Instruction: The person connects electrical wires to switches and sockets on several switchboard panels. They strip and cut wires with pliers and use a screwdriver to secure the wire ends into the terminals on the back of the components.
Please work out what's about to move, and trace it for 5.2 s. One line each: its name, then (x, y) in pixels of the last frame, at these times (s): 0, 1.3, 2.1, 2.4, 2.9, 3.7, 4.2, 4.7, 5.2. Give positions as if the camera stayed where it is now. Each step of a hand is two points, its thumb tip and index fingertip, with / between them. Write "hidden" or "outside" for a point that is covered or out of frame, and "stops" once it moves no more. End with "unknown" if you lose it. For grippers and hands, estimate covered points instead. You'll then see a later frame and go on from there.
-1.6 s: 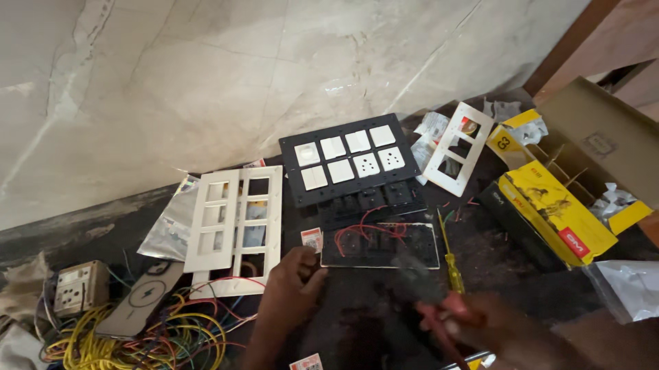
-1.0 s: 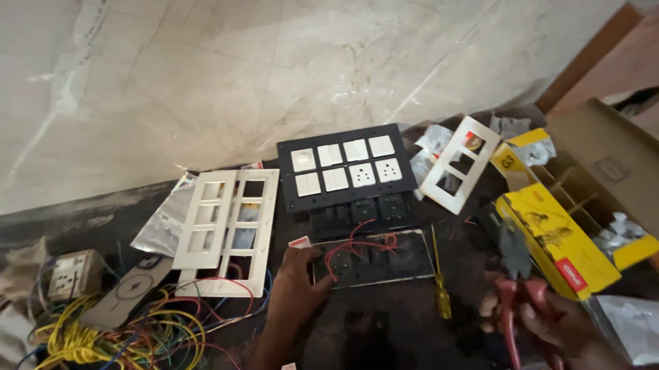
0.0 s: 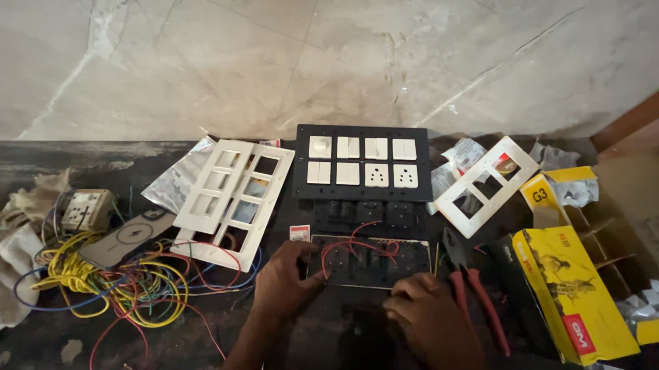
yellow screwdriver: (435, 275) (382, 273) hidden hidden hidden (339, 308) stops
black three-module switchboard with red wires: (370, 262) (371, 258) (369, 253) (370, 252) (364, 267) (361, 238) (265, 184) (244, 182) (243, 192)
black three-module switchboard: (369, 216) (369, 216) (369, 216) (369, 216) (369, 216) (369, 216) (369, 216) (355, 210) (355, 217)
left hand: (328, 273)/(311, 249) (348, 293)/(334, 235) (347, 284)/(331, 229) (346, 283)/(330, 231) (331, 253)/(318, 244) (334, 243)/(345, 240) (235, 190)/(243, 196) (276, 203)/(265, 185) (340, 224)/(306, 199)
right hand: (391, 315)/(388, 308) (378, 280)/(384, 262) (372, 290)/(399, 231) (372, 281)/(404, 229) (363, 303)/(376, 241) (379, 248)/(361, 251) (391, 239)/(403, 230) (400, 221)/(411, 210) (396, 233)/(405, 223)

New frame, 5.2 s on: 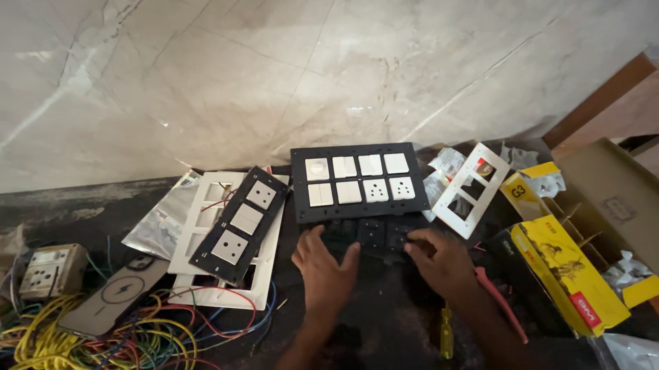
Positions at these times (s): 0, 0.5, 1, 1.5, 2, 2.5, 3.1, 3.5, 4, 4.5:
black three-module switchboard: (373, 237) (363, 270) (406, 269) (378, 295) (389, 293) stops
long red wire: (223, 290) (223, 290) (223, 290) (223, 290) outside outside (317, 276) (316, 281) (315, 257) (280, 292)
left hand: (356, 247)/(318, 227) (320, 237)/(329, 235) (401, 245)/(389, 232) (263, 338)/(260, 327) outside (270, 336)/(273, 325) (411, 303)/(408, 314) (321, 273)/(343, 281) (400, 321)/(402, 294) (358, 316)/(361, 309)
right hand: (409, 248)/(414, 237) (387, 286)/(383, 279) (430, 266)/(426, 276) (427, 290)/(447, 281) (331, 356)/(333, 339) (300, 352)/(299, 336) (378, 221)/(344, 243) (423, 282)/(404, 281) (399, 312)/(394, 302) (470, 303)/(494, 288)

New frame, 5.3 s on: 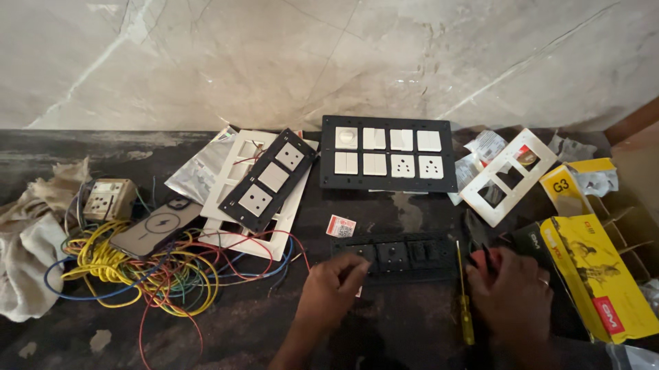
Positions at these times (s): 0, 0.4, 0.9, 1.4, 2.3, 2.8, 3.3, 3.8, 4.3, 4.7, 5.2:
yellow screwdriver: (463, 296) (463, 296) (463, 296) (463, 296) (463, 296) (463, 296) (463, 296) (463, 296) (463, 296) (462, 296) (435, 263)
long red wire: (288, 234) (282, 238) (282, 229) (283, 231) (280, 234) (278, 235) (278, 233) (278, 232) (279, 230) stops
left hand: (363, 267)/(363, 268) (365, 281)/(366, 280) (365, 289)/(366, 284) (362, 285)/(361, 278) (354, 283)/(356, 278) (354, 282)/(354, 276) (351, 281)/(352, 277) (352, 279)/(353, 275) (349, 276)/(345, 273) (349, 272)/(344, 272) (348, 267)/(341, 270)
right hand: (471, 267)/(501, 250) (370, 287)/(370, 260) (379, 281)/(379, 294) (378, 289)/(379, 286) (373, 275)/(371, 287) (370, 283)/(364, 282) (370, 277)/(363, 273) (364, 280)/(360, 274) (367, 282)/(373, 264) (451, 314)/(460, 292) (433, 272)/(437, 255)

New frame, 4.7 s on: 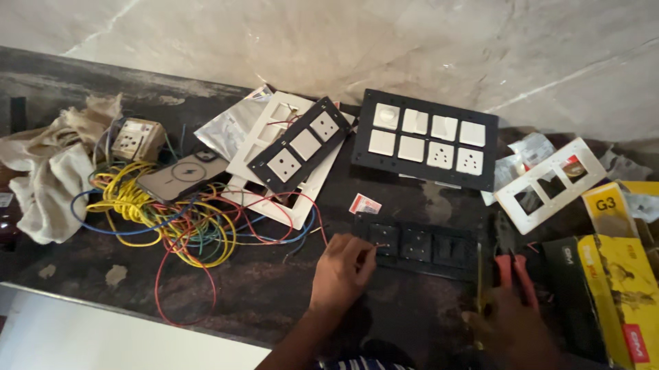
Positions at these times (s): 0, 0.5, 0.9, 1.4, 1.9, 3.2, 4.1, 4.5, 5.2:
yellow screwdriver: (480, 298) (469, 259) (416, 230) (399, 230) (374, 220) (373, 228) (373, 226) (373, 225) hidden
long red wire: (308, 197) (306, 195) (299, 196) (296, 197) (299, 196) (301, 204) (298, 200) (299, 205) (300, 210)
left hand: (372, 252)/(367, 252) (371, 248)/(364, 249) (368, 249)/(358, 255) stops
right hand: (464, 313)/(478, 293) (465, 267)/(472, 251) (415, 235)/(431, 205) (400, 233)/(411, 204) (366, 218)/(382, 196) (376, 232)/(379, 214) (380, 235)/(377, 224) (381, 224)/(388, 210) (380, 222)/(392, 211)

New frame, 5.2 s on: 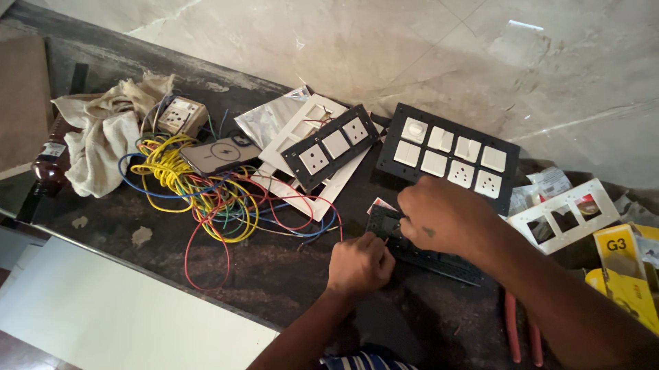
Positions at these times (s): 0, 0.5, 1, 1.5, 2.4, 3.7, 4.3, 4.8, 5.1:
black three-module switchboard: (424, 252) (424, 252) (424, 252) (424, 252) (424, 252) (434, 250) (418, 253) (409, 236) (447, 223)
long red wire: (329, 203) (330, 204) (330, 205) (331, 205) (332, 202) (329, 193) (330, 187) stops
left hand: (386, 248)/(375, 258) (387, 248)/(376, 258) (388, 250)/(377, 255) (389, 248)/(378, 254) (390, 246)/(379, 252) (407, 249)/(371, 208) (413, 251)/(367, 212) (415, 243)/(372, 213) (408, 237)/(370, 211)
right hand: (407, 226)/(419, 218) (404, 227)/(414, 223) (403, 230)/(411, 216) (402, 225)/(417, 215) (407, 227)/(421, 215) (407, 225)/(421, 213) (412, 232)/(423, 216) (417, 255)/(418, 236) (425, 247)/(420, 240)

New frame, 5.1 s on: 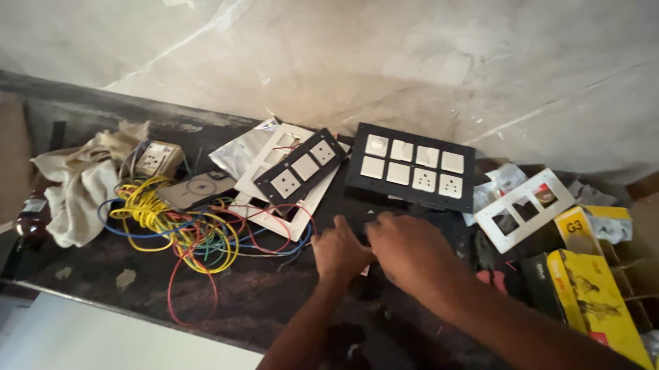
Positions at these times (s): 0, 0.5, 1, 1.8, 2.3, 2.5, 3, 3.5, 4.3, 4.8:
black three-module switchboard: (386, 221) (392, 227) (370, 228) (370, 230) (366, 230) (367, 228) (376, 230) (368, 230) stops
left hand: (379, 245)/(341, 225) (382, 249)/(358, 210) (372, 252)/(350, 213) stops
right hand: (387, 249)/(382, 243) (379, 244)/(378, 240) (369, 247)/(365, 234) (373, 238)/(375, 230) (362, 250)/(371, 229) (367, 246)/(380, 243) (372, 240)/(389, 241) (367, 250)/(371, 245) (375, 251)/(376, 246) (374, 249)/(372, 237)

